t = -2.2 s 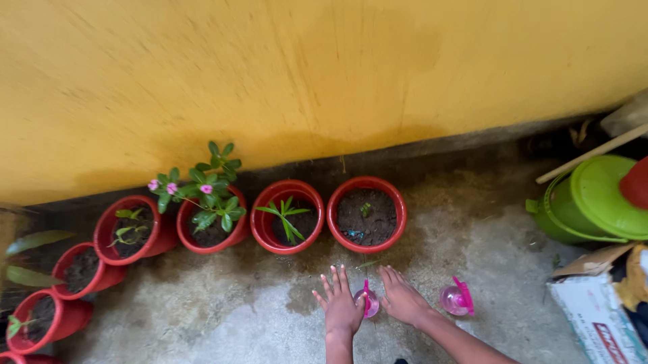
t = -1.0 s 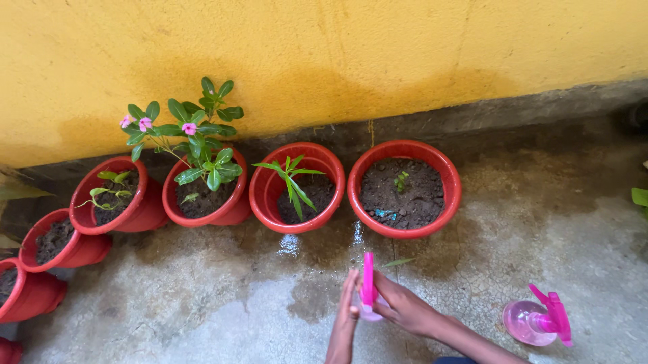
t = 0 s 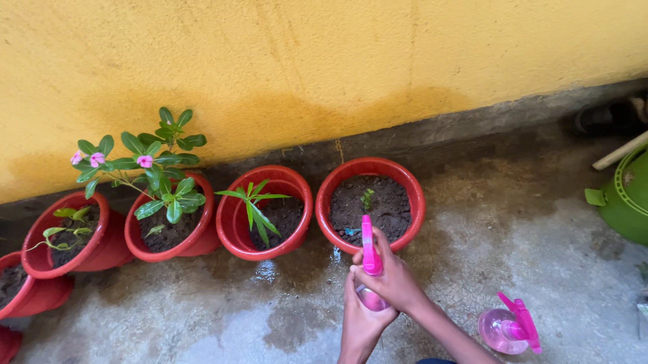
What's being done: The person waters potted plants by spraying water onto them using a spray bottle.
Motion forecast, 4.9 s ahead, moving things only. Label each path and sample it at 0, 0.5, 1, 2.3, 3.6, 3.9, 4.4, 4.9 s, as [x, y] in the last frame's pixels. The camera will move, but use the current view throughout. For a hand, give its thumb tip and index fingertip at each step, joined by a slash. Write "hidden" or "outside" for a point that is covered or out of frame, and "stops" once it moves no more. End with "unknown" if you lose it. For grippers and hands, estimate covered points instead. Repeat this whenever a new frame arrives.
pink spray bottle: [372, 273] [381, 263] [362, 223] [369, 251] [367, 264] stops
left hand: [402, 302]/[367, 261] [408, 299]/[369, 255] [387, 261]/[348, 221] [387, 295]/[345, 242] [385, 302]/[345, 256] stops
right hand: [354, 272]/[371, 226] [364, 255]/[386, 217] [346, 219]/[366, 179] [356, 240]/[368, 224] [353, 250]/[361, 246] stops

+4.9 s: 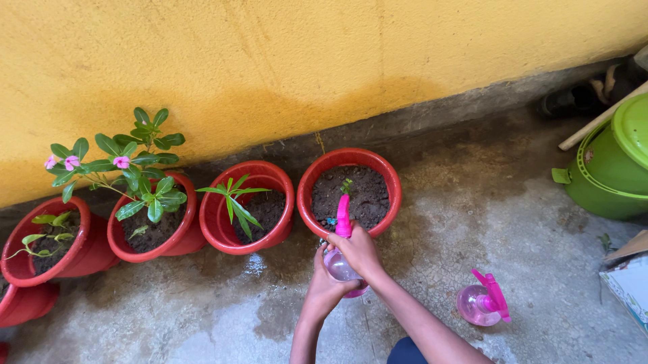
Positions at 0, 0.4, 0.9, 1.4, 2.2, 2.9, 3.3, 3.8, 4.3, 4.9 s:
pink spray bottle: [343, 248] [343, 248] [345, 248] [348, 247] [277, 249] [267, 251] [267, 254] stops
left hand: [360, 284]/[323, 245] [360, 284]/[323, 245] [360, 284]/[323, 245] [365, 283]/[329, 243] [313, 270]/[268, 251] [303, 270]/[260, 256] [304, 272]/[257, 259] [305, 275]/[261, 262] stops
right hand: [332, 236]/[337, 235] [331, 236]/[336, 235] [334, 236]/[337, 237] [337, 237]/[339, 238] [257, 248]/[266, 234] [249, 251]/[258, 239] [249, 254]/[255, 239] [249, 257]/[256, 241] [256, 264]/[256, 234] [255, 262]/[264, 246]

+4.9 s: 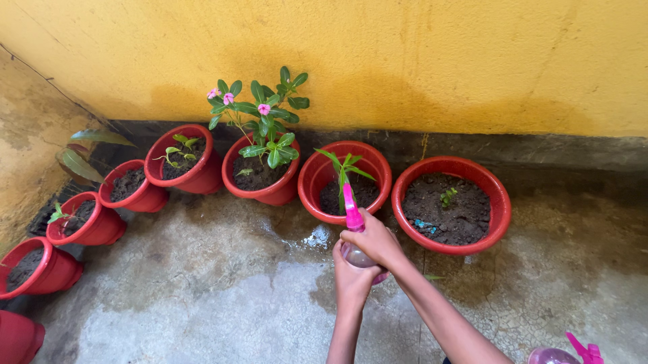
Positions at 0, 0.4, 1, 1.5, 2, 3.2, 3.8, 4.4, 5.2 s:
pink spray bottle: [357, 236] [358, 232] [355, 226] [354, 225] [360, 235] [362, 235] [363, 237] [348, 223] [305, 201]
left hand: [385, 264]/[348, 238] [388, 260]/[346, 231] [384, 256]/[345, 227] [387, 252]/[342, 224] [389, 267]/[347, 234] [396, 265]/[353, 236] [393, 272]/[349, 234] [374, 251]/[334, 221] [287, 204]/[291, 197]
right hand: [345, 237]/[354, 225] [343, 231]/[351, 209] [341, 227]/[349, 202] [340, 224]/[347, 195] [345, 235]/[353, 207] [349, 235]/[358, 218] [348, 235]/[358, 204] [333, 220]/[343, 196] [289, 195]/[299, 176]

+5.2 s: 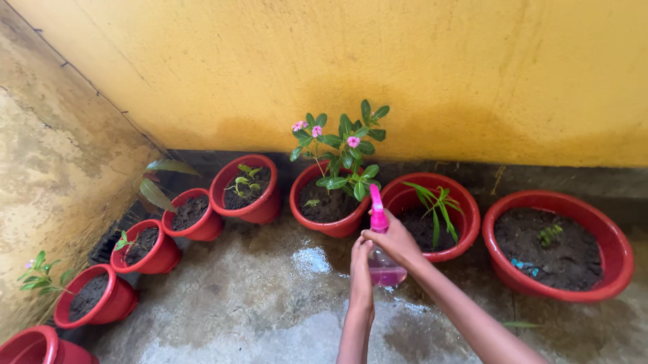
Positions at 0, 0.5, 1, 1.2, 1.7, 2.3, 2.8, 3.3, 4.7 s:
pink spray bottle: [382, 241] [359, 237] [354, 235] [353, 235] [343, 222] [331, 207] [327, 202] [331, 200] [327, 211]
left hand: [368, 244]/[365, 235] [348, 233]/[345, 241] [351, 236]/[342, 239] [350, 235]/[341, 238] [341, 226]/[328, 226] [338, 214]/[315, 215] [340, 210]/[311, 210] [344, 207]/[315, 207] [342, 212]/[315, 217]
right hand: [365, 234]/[371, 214] [346, 232]/[355, 224] [340, 232]/[348, 220] [340, 232]/[350, 221] [327, 220]/[338, 204] [317, 205]/[325, 188] [312, 199]/[320, 183] [319, 197]/[326, 184] [313, 210]/[320, 186]

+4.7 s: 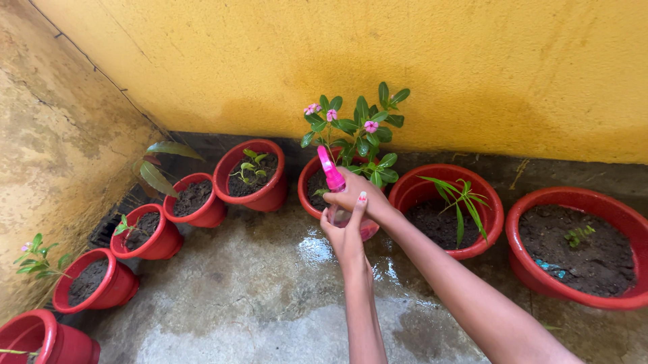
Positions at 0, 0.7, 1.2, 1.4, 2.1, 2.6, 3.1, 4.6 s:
pink spray bottle: [342, 199] [344, 197] [357, 190] [365, 190] [368, 176] [373, 173] [376, 175] [390, 204]
left hand: [361, 200]/[329, 205] [361, 198]/[332, 202] [377, 194]/[346, 192] [385, 193]/[351, 190] [394, 190]/[351, 180] [401, 187]/[358, 175] [406, 190]/[362, 178] [414, 207]/[371, 210]
right hand: [327, 198]/[333, 171] [330, 195]/[340, 182] [344, 187]/[352, 175] [351, 185]/[361, 174] [356, 170]/[365, 157] [360, 166]/[368, 152] [363, 170]/[370, 160] [375, 202]/[381, 190]

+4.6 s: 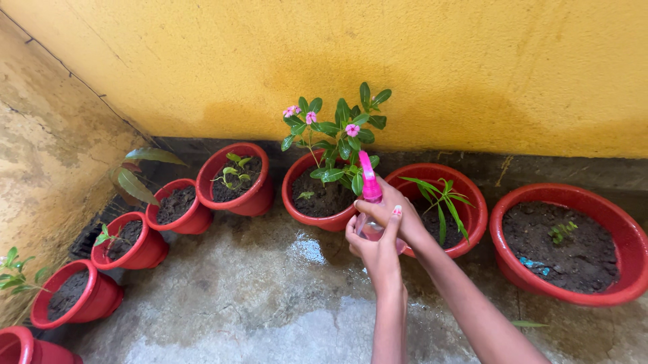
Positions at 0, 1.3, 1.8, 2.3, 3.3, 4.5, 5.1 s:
pink spray bottle: [375, 207] [364, 214] [360, 214] [353, 225] [354, 225] [371, 213] [374, 213]
left hand: [397, 211]/[355, 214] [385, 212]/[347, 218] [380, 212]/[347, 219] [373, 219]/[341, 233] [369, 219]/[342, 233] [396, 216]/[355, 219] [398, 216]/[357, 217]
right hand: [359, 205]/[366, 193] [341, 204]/[354, 202] [342, 212]/[350, 203] [336, 224]/[338, 213] [335, 222]/[341, 219] [357, 208]/[360, 209] [359, 207]/[363, 208]

